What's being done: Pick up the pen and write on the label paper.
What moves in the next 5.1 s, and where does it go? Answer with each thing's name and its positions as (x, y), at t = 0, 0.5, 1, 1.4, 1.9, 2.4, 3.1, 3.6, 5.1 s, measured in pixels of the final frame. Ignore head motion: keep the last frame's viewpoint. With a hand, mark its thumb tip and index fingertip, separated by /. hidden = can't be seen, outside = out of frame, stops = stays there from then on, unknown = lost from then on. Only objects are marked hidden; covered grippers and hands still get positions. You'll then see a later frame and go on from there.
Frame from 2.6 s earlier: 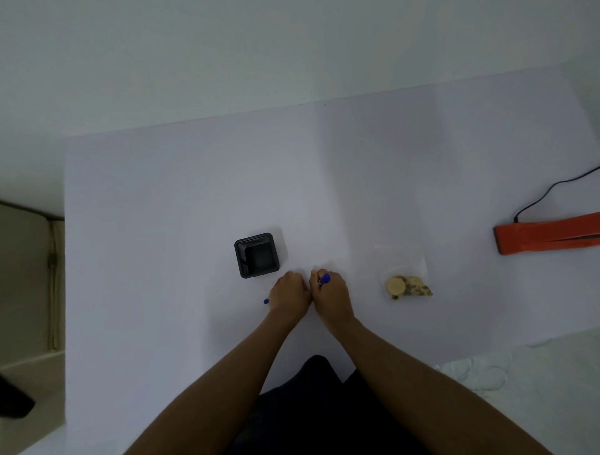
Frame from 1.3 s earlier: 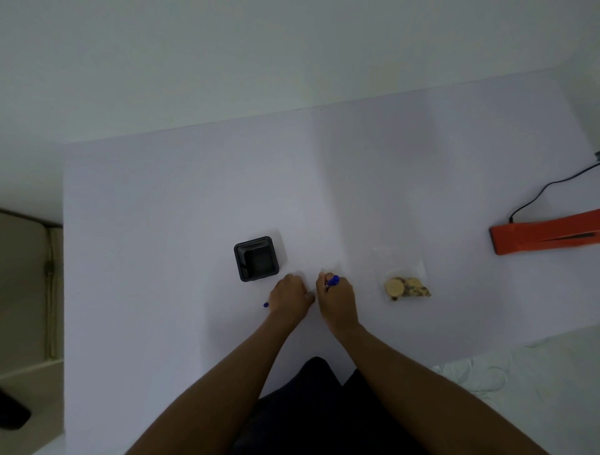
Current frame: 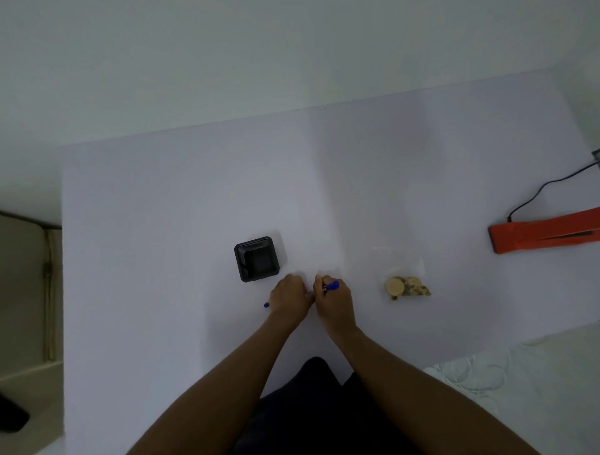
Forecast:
blue marker pen: (330, 286) (331, 288) (332, 287) (328, 287) (327, 290) (325, 292) (327, 291) (330, 290) (325, 275)
blue marker cap: (267, 305) (266, 305) (267, 305) (267, 305) (267, 305) (266, 305) (267, 305) (267, 304) (273, 284)
left hand: (312, 290)/(302, 299) (315, 292)/(303, 300) (315, 292)/(303, 300) (306, 290)/(302, 298) (305, 287)/(300, 296) (303, 288)/(299, 295) (307, 291)/(301, 295) (303, 290)/(301, 294) (264, 272)/(274, 283)
right hand: (321, 278)/(321, 297) (324, 279)/(324, 298) (324, 277)/(324, 297) (318, 278)/(317, 295) (316, 280)/(316, 296) (315, 282)/(314, 298) (320, 282)/(318, 299) (314, 281)/(313, 295) (319, 256)/(295, 272)

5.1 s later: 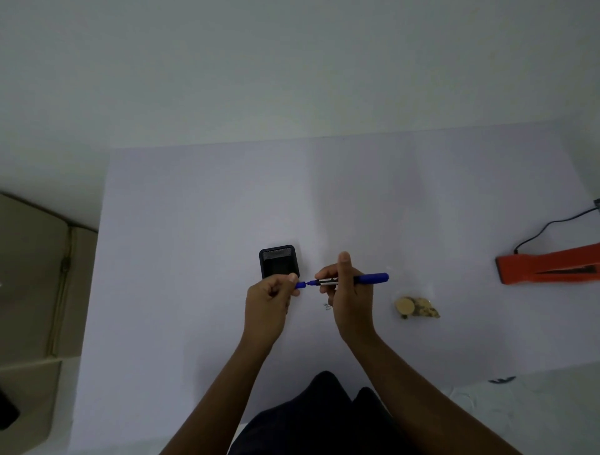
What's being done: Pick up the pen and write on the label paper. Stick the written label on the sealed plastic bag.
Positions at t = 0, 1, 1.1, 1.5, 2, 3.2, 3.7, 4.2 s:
blue marker pen: (347, 281) (277, 250) (265, 256) (271, 267) (255, 217) (251, 188) stops
blue marker cap: (298, 285) (250, 246) (239, 247) (243, 228) (248, 208) (241, 178) stops
black mesh pen holder: (279, 263) (279, 263) (279, 263) (279, 263) (264, 221) (256, 196) stops
white sticker label: (327, 306) (327, 306) (327, 306) (327, 306) (327, 306) (327, 306) (335, 307) (323, 293)
left hand: (291, 273)/(299, 283) (240, 230)/(246, 252) (230, 233)/(234, 251) (262, 250)/(261, 258) (258, 220)/(256, 211) (346, 308)/(337, 301) (335, 301)/(333, 305) (324, 290)/(328, 292)
right hand: (344, 260)/(319, 275) (305, 242)/(294, 249) (309, 249)/(302, 257) (296, 271)/(297, 273) (281, 228)/(278, 232) (362, 316)/(355, 299) (355, 318)/(348, 301) (347, 310)/(345, 295)

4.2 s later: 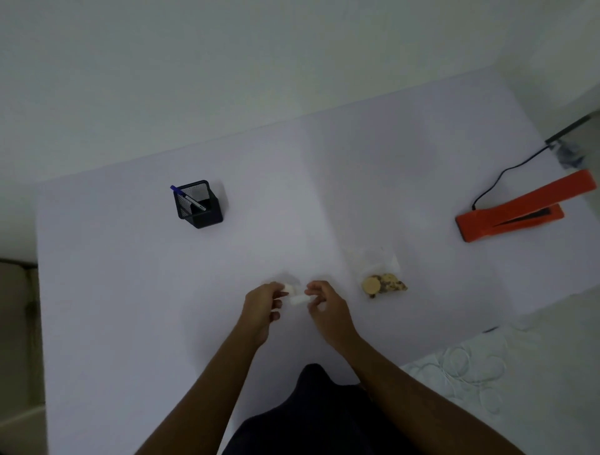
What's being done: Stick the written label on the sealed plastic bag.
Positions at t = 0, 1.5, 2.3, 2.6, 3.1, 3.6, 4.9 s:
white sticker label: (289, 289) (376, 261) (375, 263) (373, 263) (372, 264) (372, 260) (326, 186)
clear plastic bag of biscuits: (381, 277) (381, 277) (381, 277) (381, 277) (379, 277) (380, 277) (334, 197)
left hand: (283, 289)/(288, 289) (369, 260)/(371, 271) (367, 262)/(368, 272) (361, 267)/(353, 269) (368, 261)/(353, 265) (370, 255)/(353, 263) (325, 201)/(310, 202)
right hand: (312, 303)/(308, 288) (380, 258)/(390, 264) (378, 260)/(388, 264) (382, 260)/(396, 260) (372, 260)/(389, 264) (376, 255)/(390, 259) (350, 200)/(351, 199)

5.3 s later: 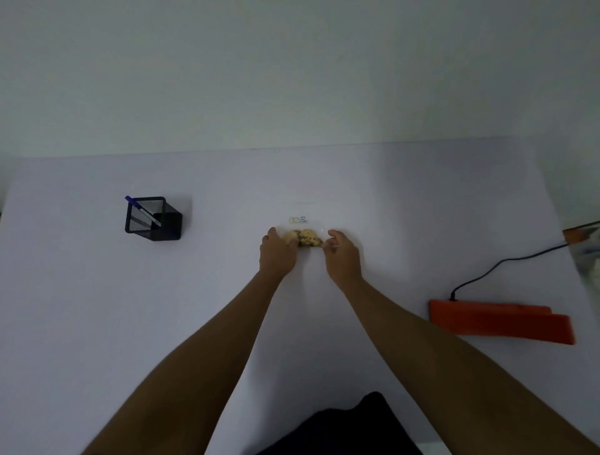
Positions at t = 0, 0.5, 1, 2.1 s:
orange heat sealer: (500, 321) (500, 321) (500, 321) (476, 214)
left hand: (295, 238)/(277, 234) (373, 290)/(355, 276) (477, 316)/(449, 317) (466, 201)/(431, 211)
right hand: (328, 244)/(329, 236) (387, 315)/(387, 303) (525, 361)/(541, 347) (514, 242)/(510, 217)

